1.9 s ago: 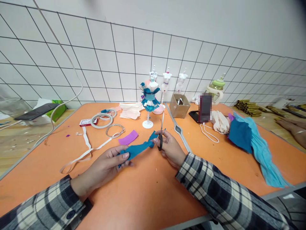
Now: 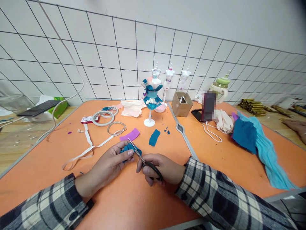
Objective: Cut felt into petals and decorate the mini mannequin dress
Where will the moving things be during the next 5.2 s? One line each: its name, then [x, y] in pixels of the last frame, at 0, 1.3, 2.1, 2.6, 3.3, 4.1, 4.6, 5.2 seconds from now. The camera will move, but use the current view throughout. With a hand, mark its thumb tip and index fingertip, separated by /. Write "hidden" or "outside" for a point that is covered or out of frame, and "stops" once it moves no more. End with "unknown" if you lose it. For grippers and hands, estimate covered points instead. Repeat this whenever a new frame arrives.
black-handled scissors: [144, 162] [145, 162] [147, 162] [147, 162] [145, 166] [152, 152] [155, 143] [150, 149]
long teal felt strip: [131, 149] [131, 154] [126, 151] [127, 153] [128, 159] [133, 157] [133, 154] [135, 155]
left hand: [134, 152]/[133, 146] [134, 153]/[140, 155] [130, 151]/[131, 155] [134, 155]/[133, 158] [137, 162]/[135, 168] [139, 160]/[136, 166] [139, 154]/[138, 157] [142, 155]/[141, 158]
right hand: [139, 171]/[139, 173] [146, 170]/[140, 173] [147, 173]/[143, 172] [147, 171]/[143, 173] [145, 175]/[141, 176] [142, 170]/[145, 153] [146, 157]/[149, 144] [142, 158]/[145, 146]

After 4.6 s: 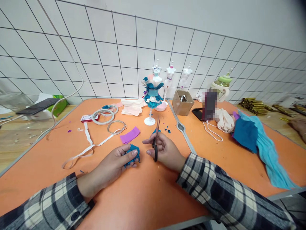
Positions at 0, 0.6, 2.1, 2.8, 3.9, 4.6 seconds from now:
black-handled scissors: [156, 142] [150, 148] [149, 141] [158, 133] [149, 159] [145, 163]
long teal felt strip: [133, 153] [136, 154] [135, 152] [134, 143] [130, 144] [128, 150]
left hand: [140, 153]/[138, 156] [143, 154]/[142, 157] [143, 153]/[142, 152] [133, 147]/[133, 143] [137, 149]/[130, 128] [135, 151]/[133, 150]
right hand: [146, 156]/[150, 143] [142, 157]/[146, 145] [146, 150]/[144, 141] [150, 139]/[153, 136] [142, 171]/[146, 167] [143, 173]/[140, 174]

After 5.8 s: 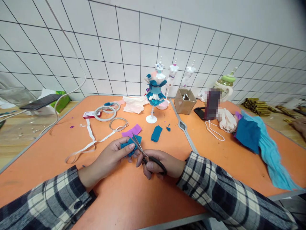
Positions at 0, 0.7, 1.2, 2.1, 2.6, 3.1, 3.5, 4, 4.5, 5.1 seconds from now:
black-handled scissors: [146, 158] [146, 154] [146, 154] [145, 158] [146, 160] [146, 160] [146, 159] [150, 150] [164, 124] [169, 124]
long teal felt strip: [130, 144] [128, 143] [127, 146] [129, 152] [129, 152] [130, 152] [131, 153] [136, 151] [107, 121] [100, 127]
small teal felt piece: hidden hidden hidden hidden hidden hidden hidden hidden [155, 131] [164, 133]
left hand: [136, 145]/[137, 148] [133, 141]/[135, 145] [134, 146]/[136, 143] [139, 152]/[137, 159] [141, 155]/[138, 164] [142, 157]/[140, 167] [142, 158]/[139, 164] [142, 151]/[144, 153] [112, 123]/[110, 114] [132, 141]/[135, 139]
right hand: [146, 166]/[139, 166] [150, 160]/[140, 164] [149, 160]/[139, 165] [149, 166]/[142, 168] [148, 167]/[143, 170] [146, 168]/[142, 170] [145, 168]/[142, 169] [142, 161]/[147, 147] [162, 131]/[162, 124] [169, 129]/[168, 124]

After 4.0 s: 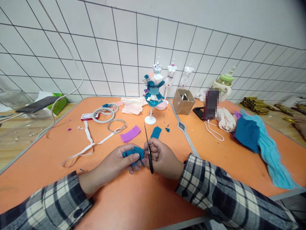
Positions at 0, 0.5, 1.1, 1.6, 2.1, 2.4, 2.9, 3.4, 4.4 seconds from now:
black-handled scissors: [149, 152] [163, 125] [168, 125] [157, 136] [151, 142] [152, 144] [166, 130] [153, 146] [157, 140]
long teal felt strip: [134, 153] [105, 123] [99, 130] stops
long purple felt strip: [131, 134] [131, 134] [132, 135] [142, 149] [132, 174] [130, 171] [145, 137] [124, 144] [131, 158]
left hand: [141, 154]/[143, 156] [110, 125]/[108, 116] [131, 143]/[134, 141] [139, 141]/[139, 144] [146, 152]/[144, 157] [145, 148]/[143, 152] [145, 164]/[146, 177] [126, 136]/[132, 134] [135, 146]/[139, 148]
right hand: [141, 164]/[146, 150] [161, 133]/[161, 125] [168, 130]/[167, 125] [147, 146]/[150, 133] [145, 154]/[144, 143] [143, 156]/[146, 140] [154, 138]/[160, 129] [140, 158]/[144, 144] [146, 150]/[150, 141]

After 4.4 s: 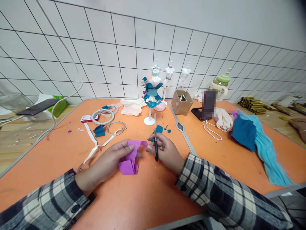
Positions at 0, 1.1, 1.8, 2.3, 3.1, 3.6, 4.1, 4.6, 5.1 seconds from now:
black-handled scissors: [156, 141] [147, 159] [147, 160] [147, 158] [146, 160] [145, 161] [145, 162] [145, 165] [144, 167]
long purple felt strip: [131, 157] [121, 161] [120, 159] [121, 160] [121, 168] [121, 169] [120, 173] [119, 176] [119, 177]
left hand: [135, 147]/[138, 148] [131, 148]/[133, 134] [129, 145]/[132, 132] [131, 147]/[133, 132] [133, 151]/[133, 150] [134, 154]/[130, 157] [137, 159]/[133, 161] [139, 164]/[133, 168] [138, 165]/[133, 167]
right hand: [145, 150]/[149, 141] [139, 169]/[144, 167] [138, 171]/[142, 168] [138, 169]/[141, 166] [142, 170]/[139, 169] [142, 171]/[140, 171] [142, 171]/[139, 172] [141, 174]/[140, 177] [140, 177]/[141, 177]

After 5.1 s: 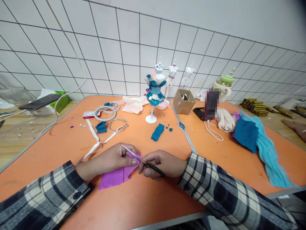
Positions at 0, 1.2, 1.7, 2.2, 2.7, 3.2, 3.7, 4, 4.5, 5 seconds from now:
black-handled scissors: [146, 164] [156, 138] [167, 120] [162, 129] [156, 136] [154, 146] [151, 157] stops
long purple felt strip: [120, 173] [124, 171] [122, 172] [123, 172] [129, 165] [126, 143] [130, 147] [130, 150] stops
left hand: [140, 162]/[135, 164] [143, 155]/[142, 149] [142, 152]/[141, 139] [143, 153]/[140, 133] [145, 160]/[145, 162] [132, 143]/[134, 134] [139, 151]/[140, 136] [140, 155]/[142, 140] [139, 155]/[143, 137] [138, 148]/[140, 142]
right hand: [142, 174]/[143, 174] [148, 151]/[150, 139] [167, 128]/[165, 120] [156, 137]/[157, 128] [146, 147]/[150, 137] [150, 151]/[152, 154] [146, 173]/[149, 167] [146, 174]/[148, 168] [146, 173]/[147, 168] [146, 169]/[143, 165]

